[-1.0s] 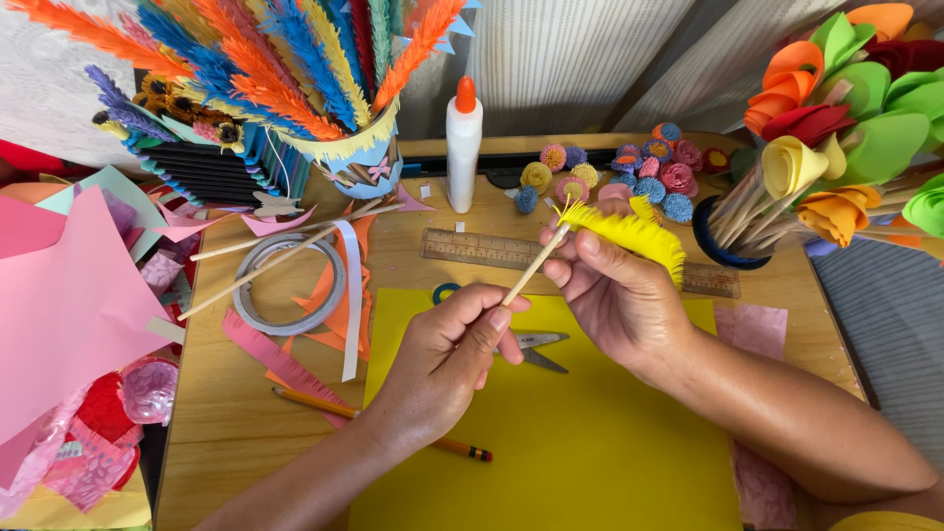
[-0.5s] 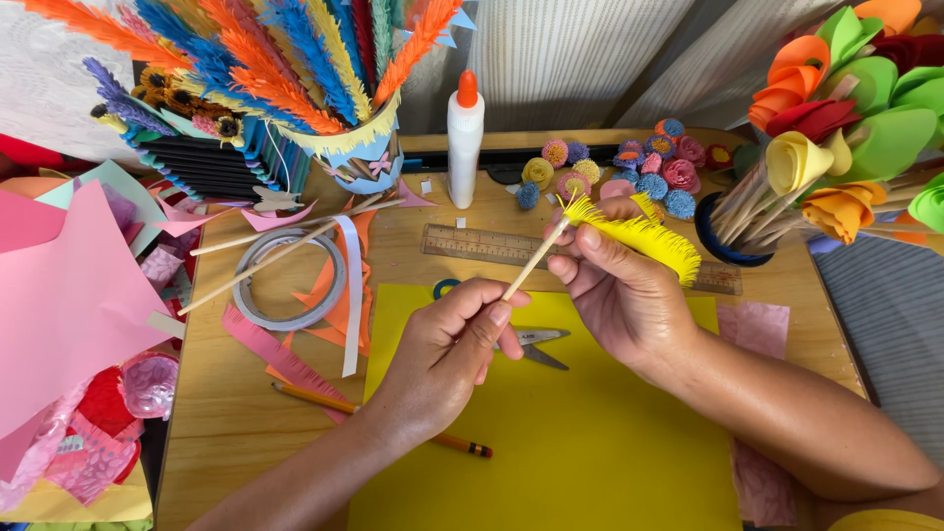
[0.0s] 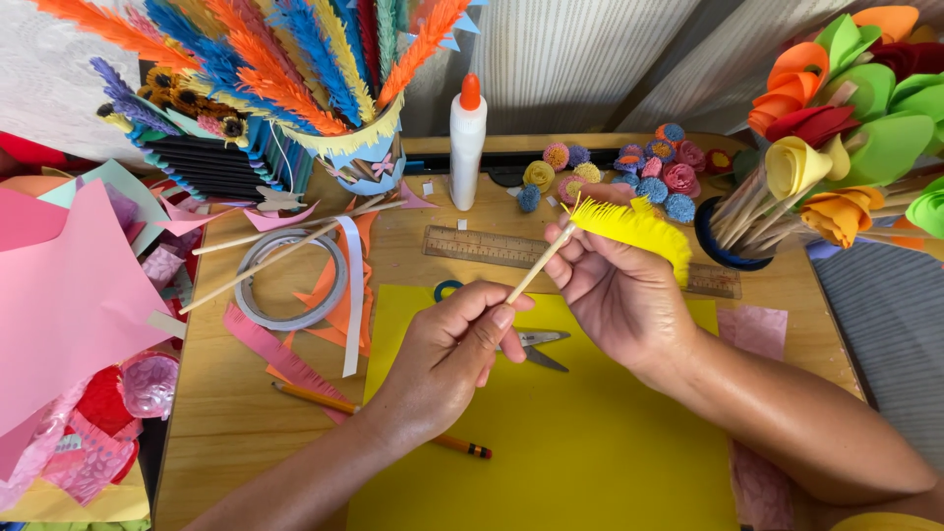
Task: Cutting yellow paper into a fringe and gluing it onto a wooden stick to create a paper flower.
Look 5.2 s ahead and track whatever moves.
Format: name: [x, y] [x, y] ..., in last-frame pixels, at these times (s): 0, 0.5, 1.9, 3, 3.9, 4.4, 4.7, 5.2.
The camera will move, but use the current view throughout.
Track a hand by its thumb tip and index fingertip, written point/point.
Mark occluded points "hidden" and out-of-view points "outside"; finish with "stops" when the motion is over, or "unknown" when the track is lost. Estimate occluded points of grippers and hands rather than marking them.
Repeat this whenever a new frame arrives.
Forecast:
wooden stick: [538, 265] [542, 267] [522, 253] [526, 257] [514, 249] [527, 257] stops
left hand: [505, 313]/[531, 309] [508, 315]/[534, 312] [496, 296]/[509, 281] [496, 307]/[512, 296] [486, 302]/[492, 284] [496, 304]/[512, 292] [493, 303]/[512, 292] [495, 307]/[518, 298]
right hand: [586, 233]/[582, 202] [585, 238]/[588, 201] [584, 234]/[588, 226] [585, 229]/[583, 227] stops

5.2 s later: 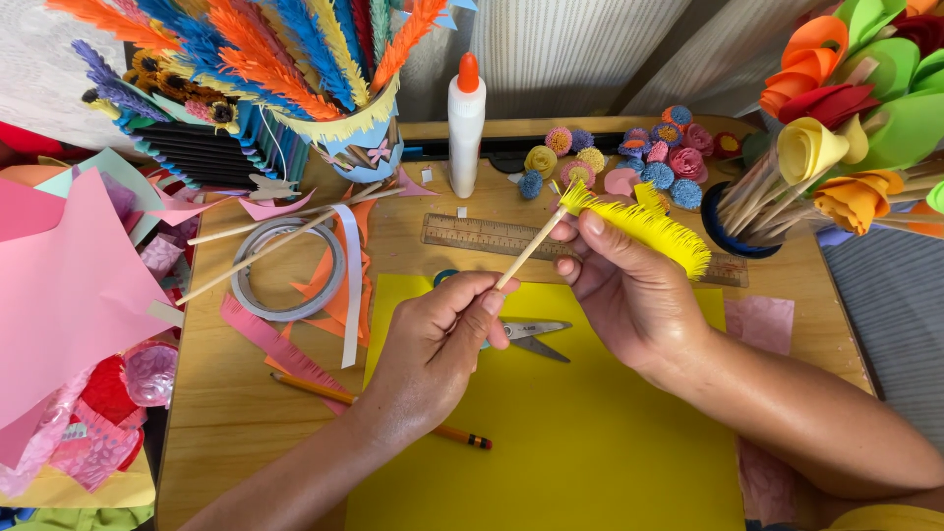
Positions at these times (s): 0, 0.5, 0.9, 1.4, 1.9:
wooden stick: [529, 249] [530, 248] [532, 249] [538, 257] [556, 256]
yellow fringed paper strip: [645, 223] [649, 230] [646, 234] [647, 240] [663, 244]
left hand: [495, 299]/[520, 289] [495, 299]/[518, 287] [495, 300]/[518, 288] [502, 305]/[524, 296] [513, 305]/[535, 290]
right hand: [586, 224]/[584, 217] [587, 228]/[596, 218] [577, 245]/[614, 211] [586, 237]/[613, 194] [594, 236]/[629, 192]

